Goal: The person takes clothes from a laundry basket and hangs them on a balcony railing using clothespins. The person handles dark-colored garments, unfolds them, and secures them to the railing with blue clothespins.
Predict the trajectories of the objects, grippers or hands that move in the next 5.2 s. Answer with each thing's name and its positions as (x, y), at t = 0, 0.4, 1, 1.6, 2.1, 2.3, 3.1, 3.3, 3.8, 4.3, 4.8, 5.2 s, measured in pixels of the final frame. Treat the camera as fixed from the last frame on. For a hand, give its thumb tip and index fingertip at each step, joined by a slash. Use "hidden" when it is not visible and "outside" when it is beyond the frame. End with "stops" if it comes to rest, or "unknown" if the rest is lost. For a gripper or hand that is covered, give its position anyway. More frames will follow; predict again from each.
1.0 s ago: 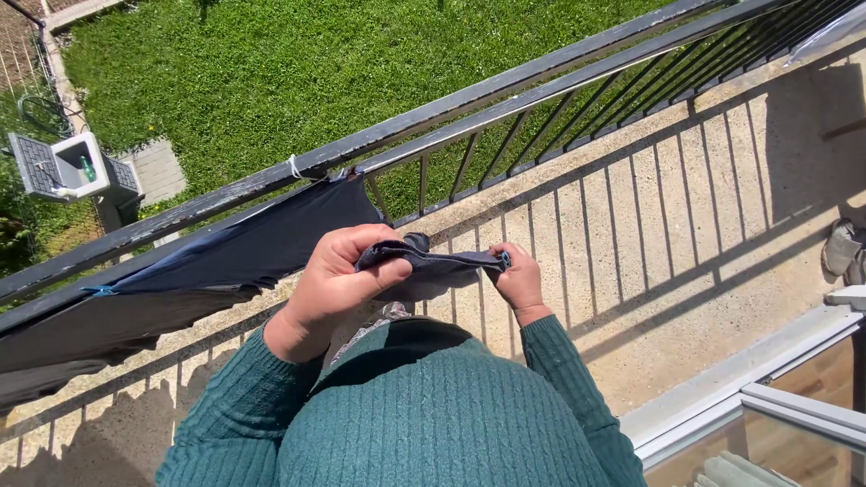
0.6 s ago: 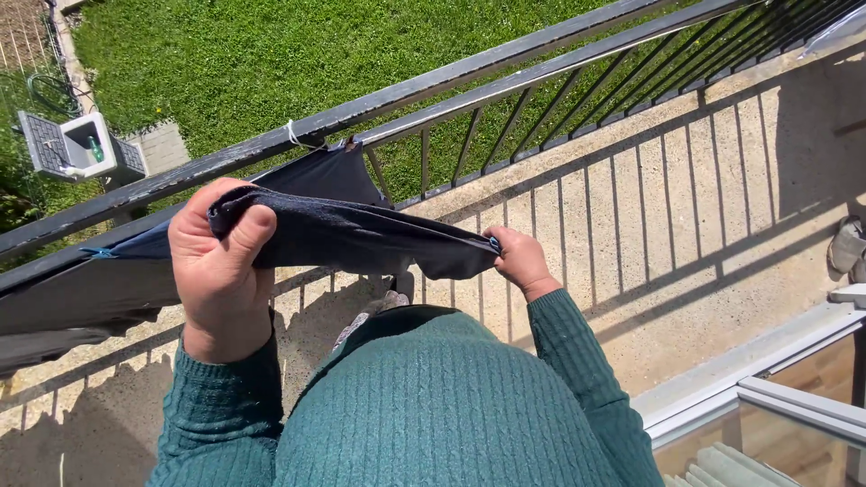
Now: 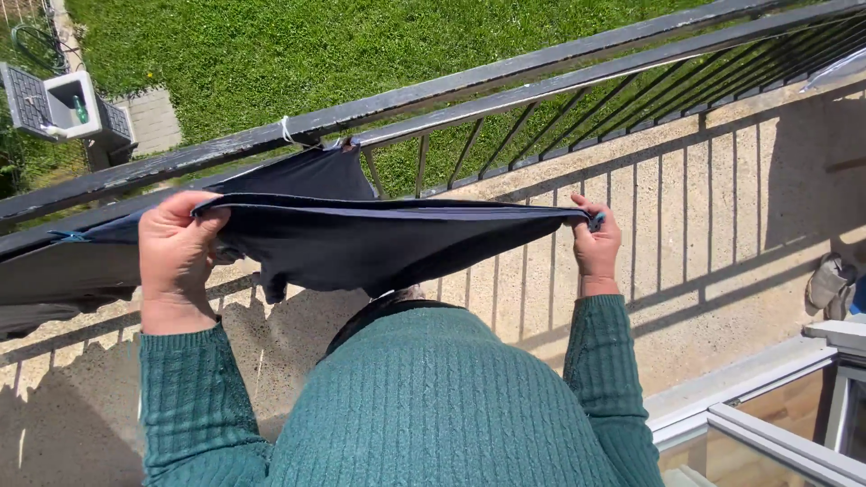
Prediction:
dark navy garment: (386, 241) (446, 237) (329, 254) (347, 246) (335, 245) (317, 255) (306, 230) (322, 212) (342, 194) (305, 193) (299, 201) (296, 203)
pink clothespin: (344, 142) (344, 142) (304, 221) (434, 204) (261, 231) (239, 236) (176, 193) stops
teal-blue clothespin: (597, 219) (638, 230) (375, 231) (518, 223) (392, 239) (342, 237) (469, 236) (532, 210) (511, 197) (493, 186) (460, 197) (476, 177)
left hand: (232, 212)/(222, 200) (352, 245)/(358, 233) (354, 240)/(352, 228) (352, 243)/(347, 240) (347, 241)/(350, 246) (352, 246)/(352, 254) (366, 262)/(365, 253) (433, 243)/(427, 214) (422, 202)/(422, 186) (459, 220)/(454, 210) (471, 221)/(460, 206) (466, 221)/(452, 202)
right hand: (575, 215)/(577, 210) (627, 222)/(626, 222) (389, 236)/(391, 219) (528, 204)/(531, 195) (416, 235)/(419, 223) (371, 235)/(369, 223) (473, 259)/(473, 239) (533, 221)/(524, 205) (489, 178)/(491, 167) (490, 164)/(492, 167) (466, 188)/(469, 197) (473, 199)/(467, 185)

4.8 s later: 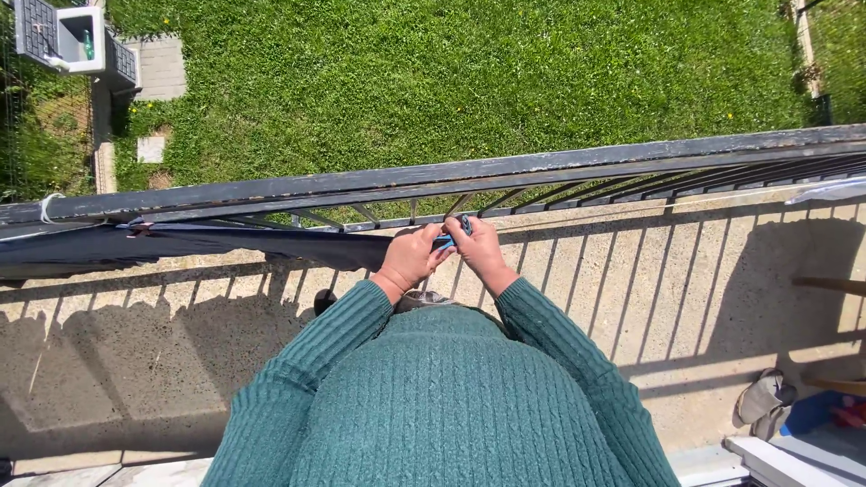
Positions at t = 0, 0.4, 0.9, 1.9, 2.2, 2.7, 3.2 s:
dark navy garment: (284, 243) (280, 243) (268, 245) (347, 313) stops
teal-blue clothespin: (445, 241) (466, 234) (453, 234) (500, 256) (500, 256) hidden hidden
light blue clothespin: (464, 225) (471, 234) (485, 221) (522, 265) (412, 323) (326, 355) (276, 380)
left hand: (450, 252)/(442, 235) (445, 250)/(435, 229) (439, 243)/(434, 232) (398, 294)/(390, 285) (417, 327)/(410, 302) (333, 362)/(323, 360) (284, 384)/(269, 381)
right hand: (451, 219)/(453, 227) (456, 234)/(453, 218) (468, 213)/(467, 207) (523, 272)/(517, 281) (418, 320)/(409, 301) (342, 344)/(332, 334) (295, 372)/(276, 359)

